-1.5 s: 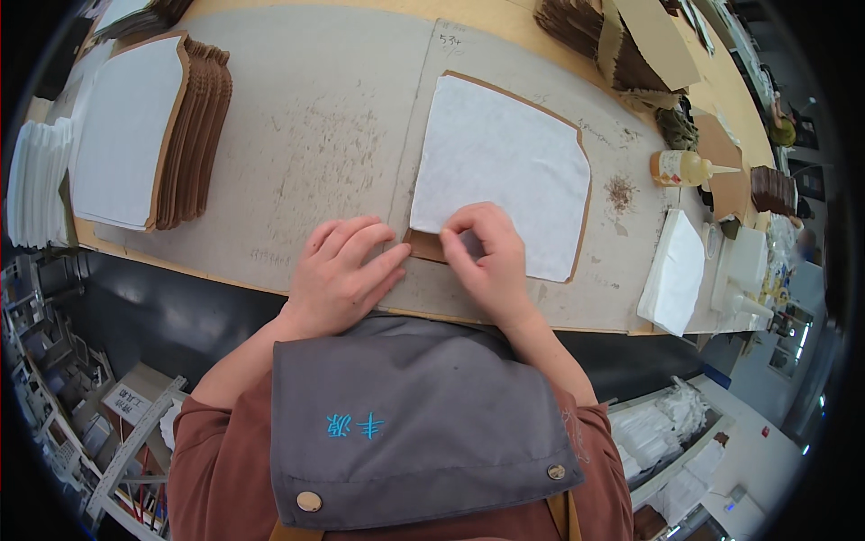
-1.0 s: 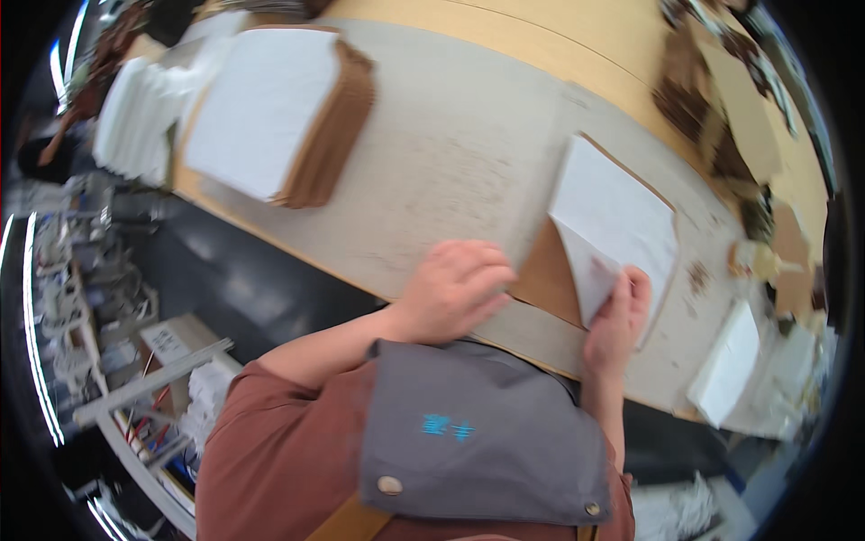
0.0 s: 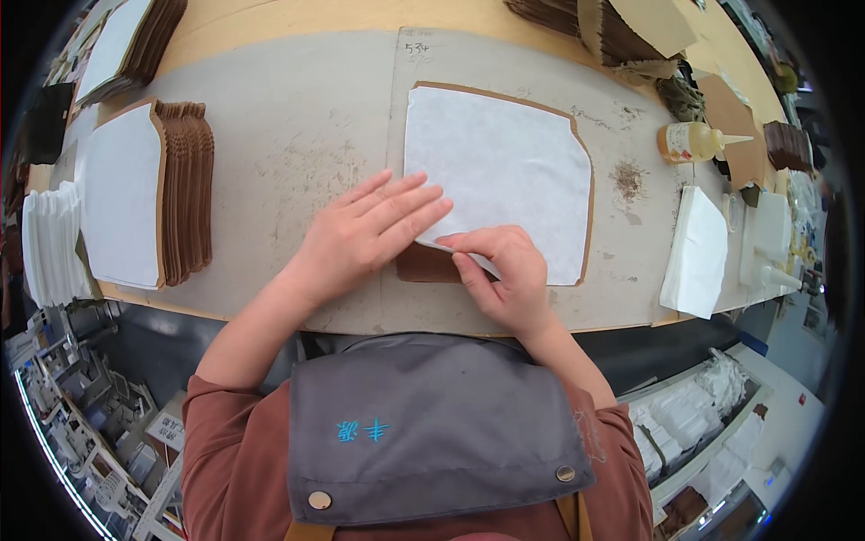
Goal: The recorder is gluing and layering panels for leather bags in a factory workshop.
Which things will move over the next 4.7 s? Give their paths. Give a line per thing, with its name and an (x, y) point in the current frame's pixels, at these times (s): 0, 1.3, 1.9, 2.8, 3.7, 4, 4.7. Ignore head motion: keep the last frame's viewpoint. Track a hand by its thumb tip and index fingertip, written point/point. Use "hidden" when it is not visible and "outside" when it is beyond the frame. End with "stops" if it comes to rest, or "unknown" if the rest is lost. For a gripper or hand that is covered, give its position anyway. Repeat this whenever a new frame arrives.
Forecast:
left hand: (405, 230)/(439, 205) (410, 295)/(432, 267) (386, 309)/(398, 289) (501, 274)/(541, 230) (505, 205)/(540, 166) (520, 251)/(543, 177) (498, 330)/(551, 287)
right hand: (458, 258)/(458, 237) (424, 173)/(421, 98) (432, 261)/(416, 179) (565, 290)/(585, 261) (566, 295)/(564, 275) (595, 284)/(615, 267) (600, 288)/(634, 268)

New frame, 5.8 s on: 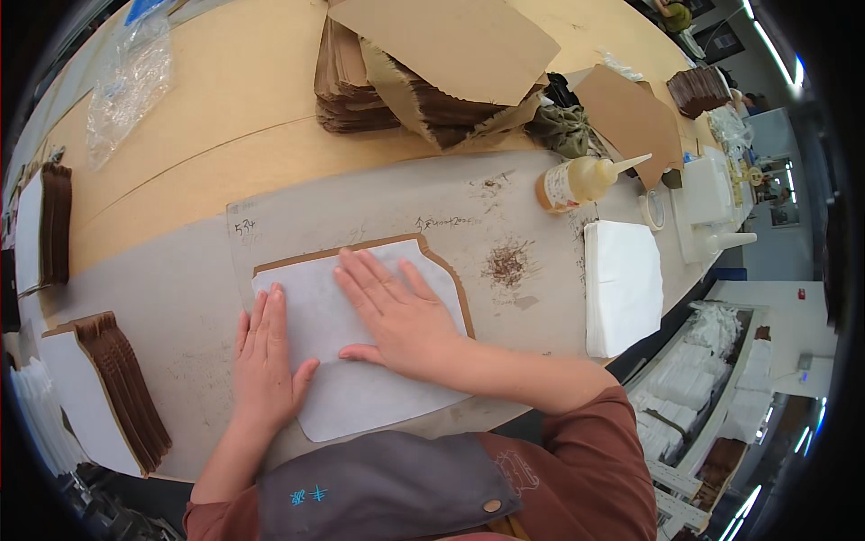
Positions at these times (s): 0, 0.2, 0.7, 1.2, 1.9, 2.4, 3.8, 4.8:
brown leather panel with white lining: (365, 338) (365, 338) (365, 338) (365, 338) (365, 338) (365, 338) (372, 332) (365, 382)
left hand: (315, 359)/(275, 294) (315, 358)/(274, 292) (388, 351)/(369, 276) (314, 339)/(269, 276) (370, 339)/(355, 261) (302, 323)/(256, 263) (277, 295)/(271, 286) (217, 417)/(224, 406)
right hand: (342, 360)/(338, 274) (389, 336)/(417, 253) (401, 341)/(408, 265) (410, 320)/(426, 248) (428, 293)/(433, 241) (481, 280)/(538, 208) (510, 301)/(532, 256) (502, 325)/(488, 318)

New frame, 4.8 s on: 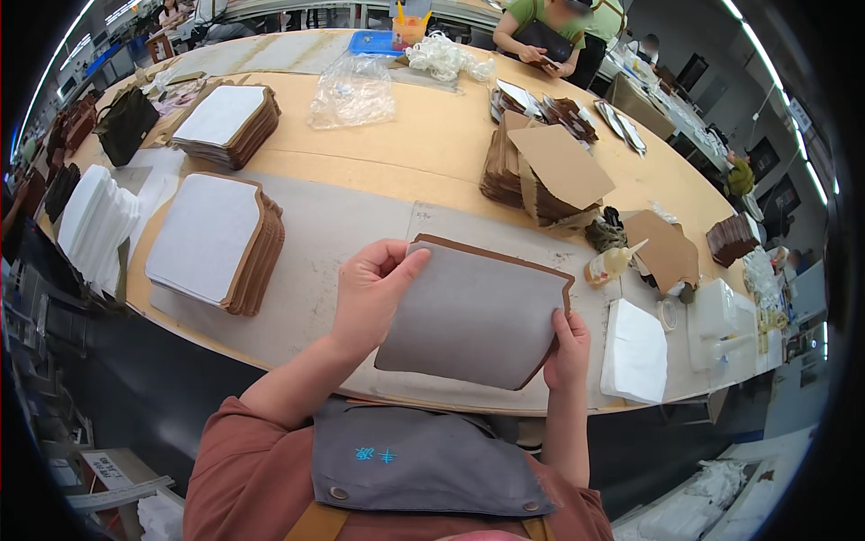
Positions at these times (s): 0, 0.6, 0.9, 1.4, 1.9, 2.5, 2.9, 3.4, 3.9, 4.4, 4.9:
brown leather panel with white lining: (473, 314) (467, 312) (464, 324) (448, 320) (447, 322) (447, 320) (447, 316) (445, 315) (447, 320) (447, 320) (447, 312)
left hand: (421, 253)/(421, 255) (418, 247)/(422, 250) (429, 254)/(428, 256) (417, 259)/(419, 256) (399, 281)/(404, 257) (407, 257)/(405, 251) (413, 251)/(411, 260) (417, 255)/(417, 262) (415, 260)/(412, 264) (407, 249)/(414, 236) (408, 267)/(400, 261)
right hand: (556, 312)/(549, 308) (541, 307)/(536, 304) (532, 316)/(533, 307) (450, 253)/(450, 242) (426, 251)/(425, 252) (428, 269)/(434, 259) (428, 261)/(431, 252) (422, 263)/(427, 258) (441, 292)/(438, 284) (446, 307)/(438, 292) (436, 304)/(433, 273)

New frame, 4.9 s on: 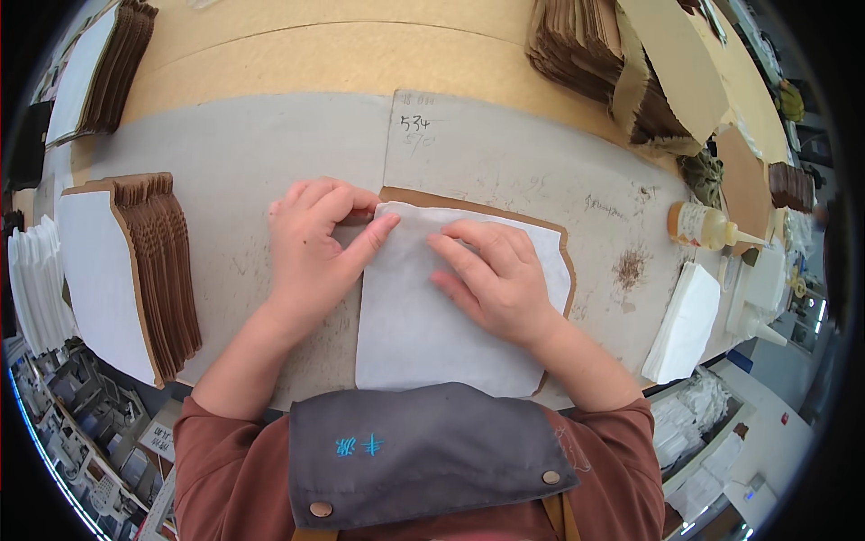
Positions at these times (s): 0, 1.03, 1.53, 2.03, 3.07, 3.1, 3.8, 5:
left hand: (389, 224)/(372, 216) (377, 215)/(364, 220) (434, 291)/(422, 205) (434, 311)/(381, 204) (405, 250)/(371, 179) (401, 252)/(369, 182) (419, 375)/(423, 325) (399, 206)/(391, 189)

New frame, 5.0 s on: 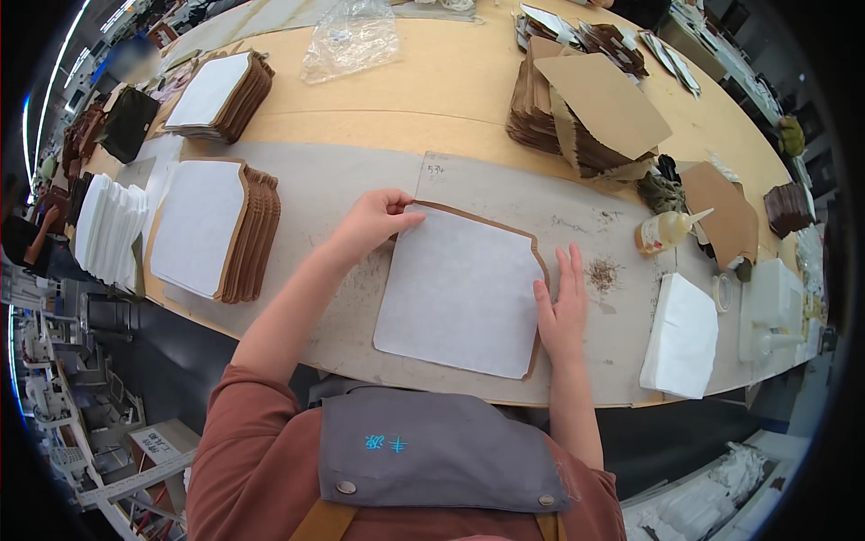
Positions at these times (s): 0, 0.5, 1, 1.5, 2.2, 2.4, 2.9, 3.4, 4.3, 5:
brown leather panel with white lining: (464, 291) (467, 288) (474, 288) (450, 310) (448, 288) (342, 276) (196, 230) (207, 230) (229, 234) (212, 235)
left hand: (423, 221)/(419, 215) (397, 210)/(409, 220) (385, 250)/(395, 249) (335, 268)/(352, 277) (346, 293)/(351, 295) (265, 285)/(271, 281) (159, 214)/(163, 203) (170, 216)/(170, 205) (184, 221)/(196, 236) (158, 209)/(176, 224)
right hand: (539, 282)/(560, 251) (557, 269)/(558, 244) (578, 291)/(569, 270) (569, 304)/(563, 282) (559, 282)/(549, 265) (442, 252)/(453, 207) (240, 192)/(238, 189) (245, 204)/(243, 194) (268, 238)/(286, 249) (269, 248)/(284, 249)

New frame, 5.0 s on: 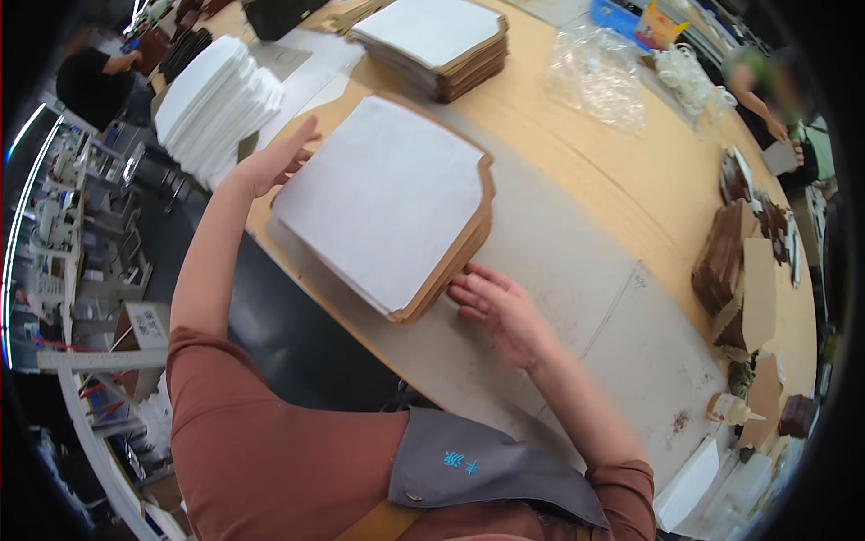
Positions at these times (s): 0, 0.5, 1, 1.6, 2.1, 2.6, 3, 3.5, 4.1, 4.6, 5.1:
brown leather panel with white lining: (388, 203) (375, 198) (371, 191) (403, 213) (575, 91) (560, 96) (556, 92) (547, 99) stops
stack of lined leather panels: (388, 214) (383, 207) (380, 203) (404, 218) (567, 97) (550, 107) (544, 103) (537, 111) stops
clear plastic bag: (596, 78) (596, 78) (596, 78) (596, 78) (596, 78) (596, 78) (596, 78) (616, 62) (618, 62) (660, 72) (641, 74)
left hand: (314, 121)/(317, 145) (319, 138)/(317, 158) (306, 147)/(311, 165) (313, 202)/(319, 207) (535, 58)/(516, 64) (494, 60)/(492, 74) (473, 68)/(479, 75) (467, 78)/(468, 81) (469, 76)/(470, 77) (477, 75)/(478, 77) (465, 77)/(467, 79)
right hand: (472, 273)/(464, 265) (461, 264)/(449, 264) (440, 265)/(446, 254) (464, 246)/(499, 201) (614, 147)/(635, 135) (601, 133)/(618, 136) (595, 131)/(621, 141) (622, 129)/(618, 124) (629, 129)/(629, 127) (706, 83)/(706, 83) (623, 104)/(619, 99)

